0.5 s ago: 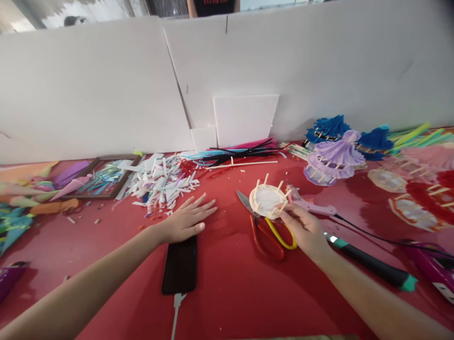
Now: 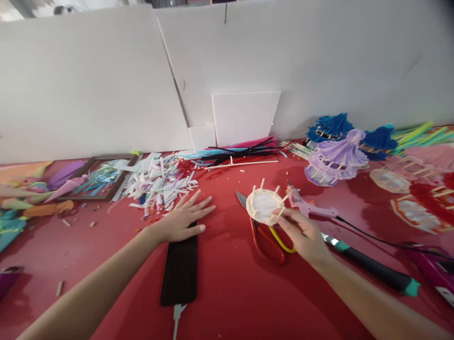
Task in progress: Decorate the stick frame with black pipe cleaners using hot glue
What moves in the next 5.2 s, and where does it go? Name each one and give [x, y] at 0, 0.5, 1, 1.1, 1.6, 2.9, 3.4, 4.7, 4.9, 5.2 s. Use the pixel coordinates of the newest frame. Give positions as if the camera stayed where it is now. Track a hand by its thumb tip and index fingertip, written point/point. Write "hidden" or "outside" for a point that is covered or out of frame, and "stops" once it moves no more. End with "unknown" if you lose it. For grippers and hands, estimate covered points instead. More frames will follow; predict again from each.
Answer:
round wooden stick frame: [265, 205] [266, 202] [264, 206] [260, 214] [252, 226] [247, 231] [237, 222] [233, 225] [232, 223] [228, 223]
red and yellow handled scissors: [260, 227] [260, 227] [260, 227] [260, 227] [260, 227] [260, 227] [260, 227] [240, 177] stops
left hand: [204, 223]/[214, 205] [228, 228]/[233, 207] [233, 213]/[226, 187] [250, 238]/[235, 197] [260, 255]/[239, 207] [255, 259]/[236, 214] [246, 243]/[226, 210] [228, 237]/[216, 203] [227, 234]/[217, 204] [222, 232]/[214, 205]
right hand: [278, 217]/[273, 214] [278, 214]/[272, 213] [275, 222]/[269, 218] [272, 228]/[266, 223] [264, 244]/[258, 242] [269, 242]/[262, 241] [280, 232]/[270, 233] [255, 184]/[253, 177] [249, 172]/[247, 166] [241, 159]/[240, 152]

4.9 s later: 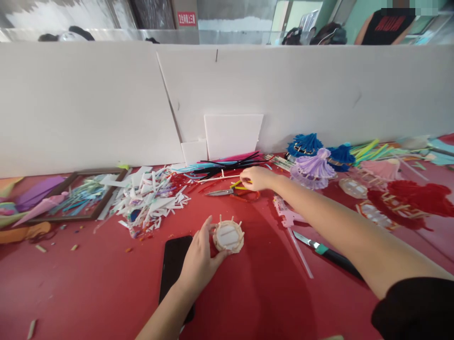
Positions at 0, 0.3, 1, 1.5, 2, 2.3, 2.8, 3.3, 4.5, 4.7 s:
round wooden stick frame: [228, 236] [224, 236] [223, 235] [222, 234] [221, 234] [219, 232] [220, 226] stops
red and yellow handled scissors: [233, 191] [233, 191] [233, 191] [233, 191] [233, 191] [233, 191] [233, 191] [233, 191] [276, 262] [271, 267]
long black pipe cleaner: hidden hidden [243, 153] [233, 161] [233, 158] [232, 134] [268, 218] [222, 247] [207, 280] [207, 281]
left hand: [223, 248]/[213, 218] [219, 246]/[211, 219] [219, 247]/[210, 221] [218, 247]/[210, 223] [216, 247]/[209, 223] [215, 243]/[206, 221] [239, 255]/[239, 237] [215, 262]/[217, 269] [204, 282]/[206, 275] [206, 283]/[207, 276]
right hand: [241, 185]/[239, 179] [232, 173]/[231, 166] [238, 161]/[238, 155] [232, 168]/[233, 162] [228, 163]/[229, 158] [229, 145]/[230, 140] [264, 218]/[250, 222] [245, 194]/[244, 188] [273, 277]/[301, 287] [269, 281]/[296, 289]

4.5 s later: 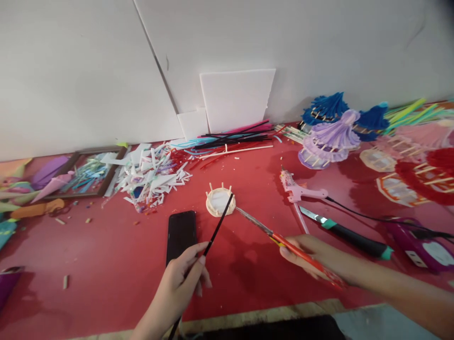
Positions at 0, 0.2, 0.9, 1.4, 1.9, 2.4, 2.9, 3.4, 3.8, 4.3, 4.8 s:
red and yellow handled scissors: [275, 237] [270, 241] [266, 233] [273, 235] [286, 238] [282, 248] [285, 248] [279, 249] [271, 244] [280, 234] [316, 211]
long black pipe cleaner: [206, 251] [207, 252] [207, 253] [210, 257] [223, 257] [233, 266] [214, 263] [212, 267] [229, 228] [226, 227] [231, 223]
short black pipe cleaner piece: hidden hidden hidden hidden hidden hidden hidden hidden hidden [266, 188] [264, 205]
left hand: [203, 253]/[206, 246] [204, 254]/[207, 246] [205, 255]/[209, 246] [209, 237]/[217, 235] [227, 204]/[228, 201] [243, 223]/[241, 226] [239, 220]/[238, 227] [239, 222]/[239, 233] [230, 231]/[231, 238] [233, 223]/[234, 228] unknown
right hand: [271, 252]/[300, 260] [266, 255]/[294, 262] [262, 248]/[289, 247] [271, 249]/[298, 249] [281, 249]/[310, 256] [277, 267]/[307, 267] [281, 265]/[308, 269] [273, 265]/[305, 272] [266, 262]/[303, 270] [279, 241]/[300, 254] [315, 221]/[324, 243]

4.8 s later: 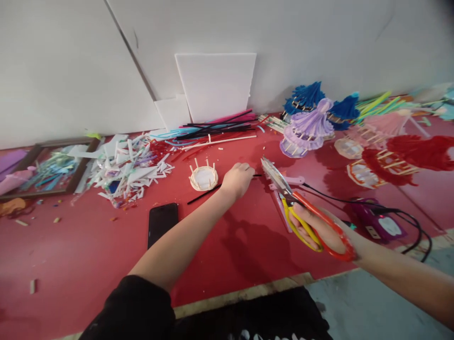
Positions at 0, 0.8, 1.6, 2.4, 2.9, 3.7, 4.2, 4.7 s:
red and yellow handled scissors: [289, 196] [274, 223] hidden [265, 235] [265, 234] [258, 236] [253, 235] [252, 234]
long black pipe cleaner: [212, 214] [220, 207] [217, 201] [218, 219] [218, 220] [215, 220] [216, 220] [209, 224]
short black pipe cleaner piece: [244, 195] [240, 225] [224, 207] stops
right hand: [288, 206]/[296, 226] [276, 230]/[289, 248] unknown

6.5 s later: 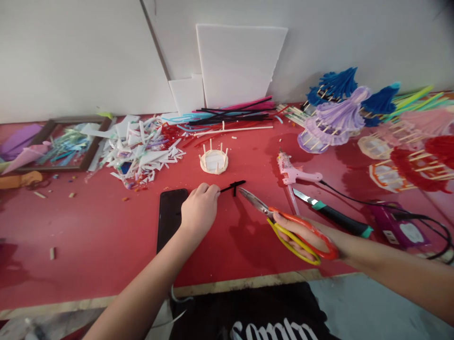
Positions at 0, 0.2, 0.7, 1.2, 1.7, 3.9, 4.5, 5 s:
red and yellow handled scissors: hidden [264, 214] [257, 210] [258, 212] [264, 218] [272, 215] [275, 220] [275, 218]
long black pipe cleaner: [223, 190] [223, 190] [223, 190] [222, 191] [225, 194] [230, 205] [228, 201] [233, 198]
left hand: [215, 193]/[217, 194] [215, 193]/[217, 195] [215, 192]/[216, 194] [214, 194]/[216, 195] [216, 197]/[218, 199] [223, 212]/[225, 216] [220, 208]/[220, 212] [225, 206]/[226, 208]

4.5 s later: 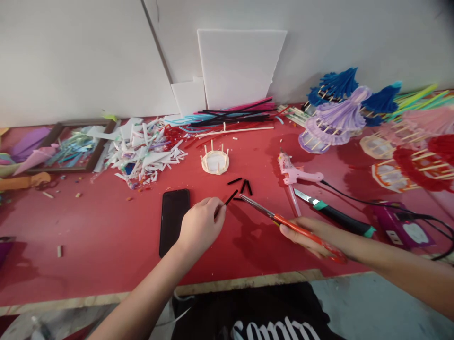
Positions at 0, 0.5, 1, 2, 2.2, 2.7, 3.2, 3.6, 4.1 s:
red and yellow handled scissors: [276, 219] [276, 218] [269, 213] [255, 203] [255, 204] [264, 207] [262, 207] stops
long black pipe cleaner: [229, 200] [234, 198] [222, 191] [219, 190] [218, 192] [221, 188] [228, 185] [229, 184] [231, 184]
left hand: [221, 207]/[222, 212] [227, 205]/[227, 208] [212, 196]/[214, 197] [208, 195]/[212, 196] [208, 195]/[210, 197] [211, 191]/[215, 192] [219, 189]/[221, 187] [221, 188]/[223, 186] [225, 189]/[225, 190]

